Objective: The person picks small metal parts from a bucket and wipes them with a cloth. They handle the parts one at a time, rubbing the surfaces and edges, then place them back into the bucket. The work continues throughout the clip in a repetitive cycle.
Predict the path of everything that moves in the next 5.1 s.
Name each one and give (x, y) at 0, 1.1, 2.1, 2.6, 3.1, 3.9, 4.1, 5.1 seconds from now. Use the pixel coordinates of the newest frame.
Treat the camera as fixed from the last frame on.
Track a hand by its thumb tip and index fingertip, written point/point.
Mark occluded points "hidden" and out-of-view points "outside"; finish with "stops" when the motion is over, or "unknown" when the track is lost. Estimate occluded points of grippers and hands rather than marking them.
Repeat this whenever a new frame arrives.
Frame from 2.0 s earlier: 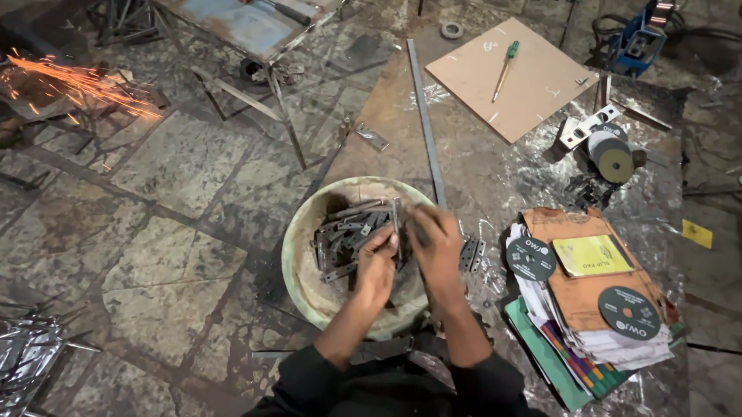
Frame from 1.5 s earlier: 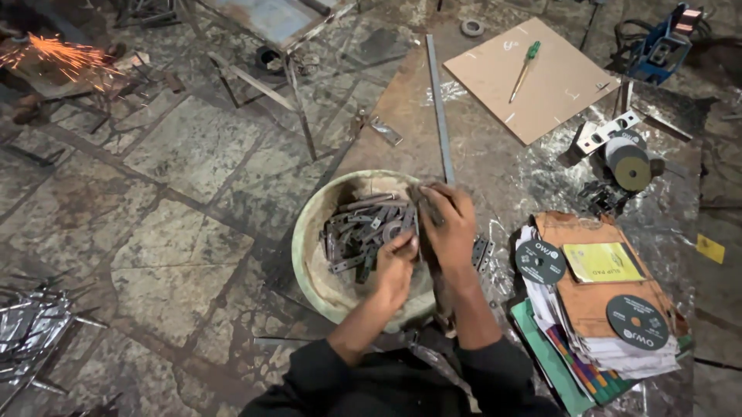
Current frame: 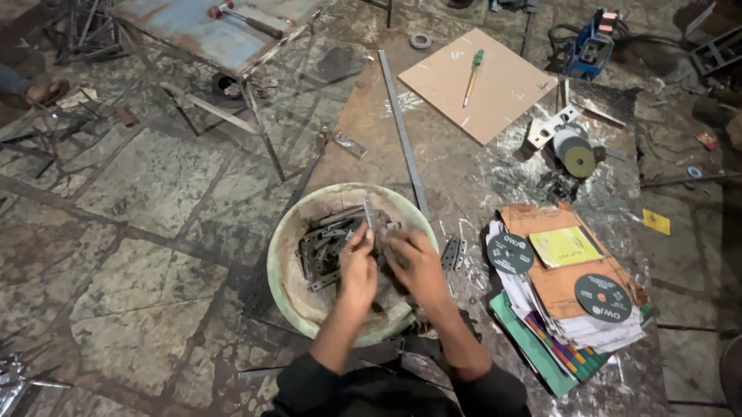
dirty brown cloth: (395, 251) (388, 250) (427, 291) (499, 357) (467, 332) (428, 309) (418, 276) (401, 261)
perforated metal strip: (370, 218) (367, 216) (401, 213) (458, 241) (460, 234) stops
perforated metal strip: hidden hidden hidden hidden hidden (327, 226) (345, 235) (369, 231)
left hand: (371, 237)/(369, 222) (375, 239)/(377, 217) (388, 226)/(397, 218) (452, 251)/(451, 249) (407, 236)/(399, 218) (321, 230)/(315, 228) (348, 230)/(347, 231) (371, 247)/(374, 240)
right hand: (390, 255)/(388, 239) (381, 248)/(381, 232) (424, 291)/(416, 273) (525, 354)/(527, 339) (506, 320)/(502, 304) (446, 293)/(447, 278) (433, 253)/(438, 242) (402, 234)/(405, 217)

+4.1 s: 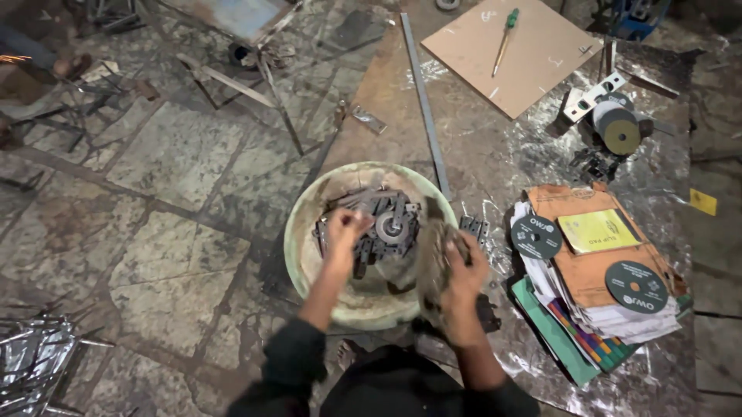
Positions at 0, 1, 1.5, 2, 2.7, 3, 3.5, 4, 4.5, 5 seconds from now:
dirty brown cloth: (432, 269) (414, 254) (420, 244) (415, 216) (662, 81) (489, 152) (403, 205) (426, 204) (409, 206) (412, 220)
perforated metal strip: (357, 220) (382, 217) (400, 224) (385, 155) (374, 85) (385, 88) (389, 186) (413, 211) (399, 188) (399, 189)
left hand: (359, 214)/(359, 216) (384, 233)/(387, 226) (399, 219)/(404, 213) (379, 164)/(383, 161) (368, 96)/(371, 93) (375, 93)/(383, 93) (389, 206)/(391, 197) (405, 212)/(410, 206) (395, 205)/(401, 195) (392, 207)/(396, 190)
right hand: (448, 245)/(454, 233) (416, 226)/(420, 209) (416, 222)/(415, 207) (406, 147)/(406, 135) (642, 62)/(637, 42) (531, 134)/(528, 127) (402, 217)/(402, 195) (420, 201)/(422, 184) (405, 209)/(408, 191) (408, 220)/(409, 204)

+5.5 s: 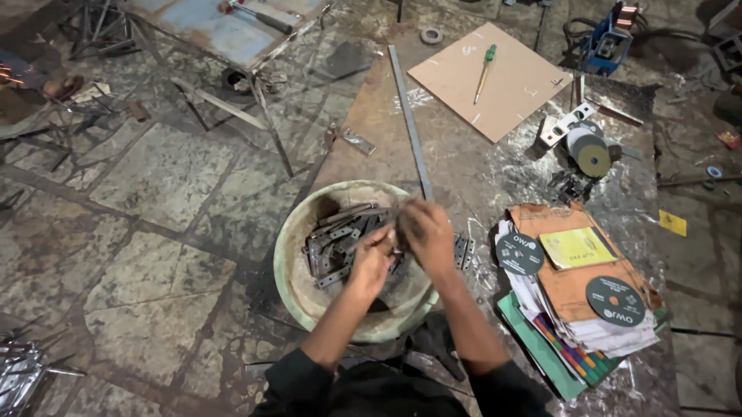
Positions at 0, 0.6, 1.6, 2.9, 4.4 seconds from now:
dirty brown cloth: (408, 227) (407, 213) (406, 255) (410, 244) (523, 338)
perforated metal strip: (395, 229) (394, 227) (388, 233) (398, 221) (478, 244)
left hand: (391, 232)/(396, 226) (391, 229)/(397, 219) (386, 249)/(388, 235) (389, 233)/(399, 225) (480, 245)/(476, 229)
right hand: (402, 224)/(403, 208) (405, 218)/(405, 201) (401, 253)/(402, 240) (405, 247)/(403, 231) (593, 354)/(581, 332)

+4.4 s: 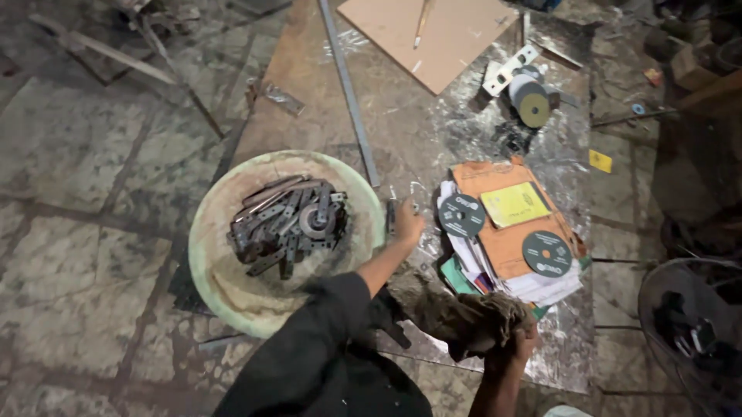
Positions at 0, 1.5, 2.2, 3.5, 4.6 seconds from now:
dirty brown cloth: (458, 315) (371, 295) (340, 295) (337, 263) (345, 254)
perforated metal strip: hidden (298, 225) (325, 240) (317, 198) (334, 218)
left hand: (417, 213)/(413, 195) (301, 237)/(300, 230) (330, 239)/(336, 226) (316, 223)/(316, 204) (331, 234)/(333, 214)
right hand: (520, 329)/(510, 303) (386, 272)/(383, 257) (324, 261)/(324, 244) (324, 254)/(321, 239) (336, 215)/(334, 200)

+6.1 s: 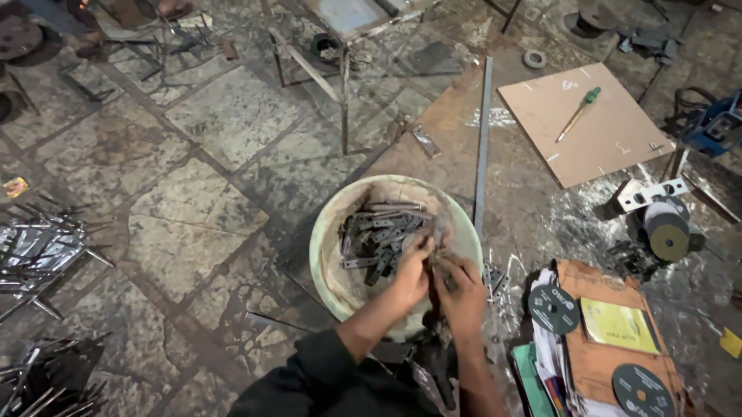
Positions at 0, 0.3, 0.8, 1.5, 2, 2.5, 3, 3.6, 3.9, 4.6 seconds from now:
dirty brown cloth: (442, 281) (453, 266) (443, 281) (458, 263) (458, 276) (442, 296) (450, 288) (433, 277) (443, 281) (454, 265)
perforated metal strip: (438, 234) (441, 255) (435, 241) (445, 249) (450, 253) (434, 240) (407, 251) (428, 244) (441, 255) (445, 254)
left hand: (433, 244)/(439, 229) (438, 259)/(444, 244) (434, 249)/(436, 232) (445, 262)/(448, 240) (453, 260)/(458, 239) (432, 252)/(435, 235) (408, 259)/(408, 245) (429, 256)/(432, 243) (439, 269)/(446, 244) (438, 265)/(449, 239)
right hand: (437, 274)/(441, 256) (451, 254)/(456, 238) (442, 263)/(447, 248) (459, 244)/(465, 231) (463, 250)/(469, 237) (444, 259)/(447, 246) (453, 299)/(454, 263) (435, 254)/(446, 241) (452, 248)/(459, 234) (461, 242)/(468, 224)

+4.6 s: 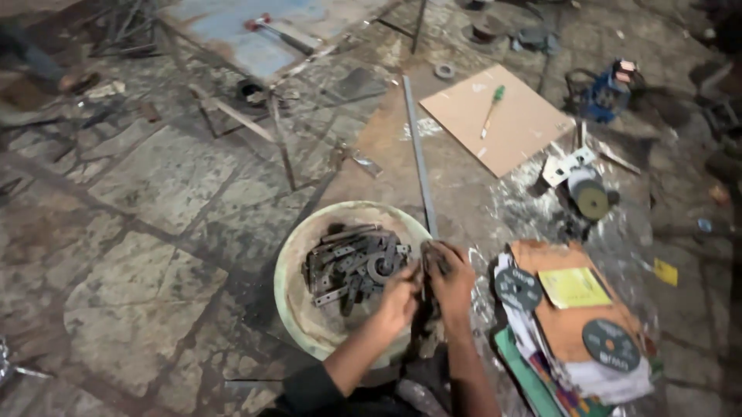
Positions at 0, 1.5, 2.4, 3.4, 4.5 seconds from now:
dirty brown cloth: (431, 284) (442, 293) (559, 345) (499, 293) (432, 302)
perforated metal strip: (422, 273) (422, 257) (472, 279) hidden hidden
perforated metal strip: hidden hidden hidden (349, 244) (395, 259)
left hand: (418, 286)/(422, 259) (423, 271)/(425, 253) (470, 285)/(470, 272) (342, 247)/(339, 243) (401, 276)/(401, 275)
right hand: (433, 260)/(435, 242) (434, 278)/(435, 261) (609, 354)/(620, 343) (503, 297)/(510, 287) (429, 272)/(437, 256)

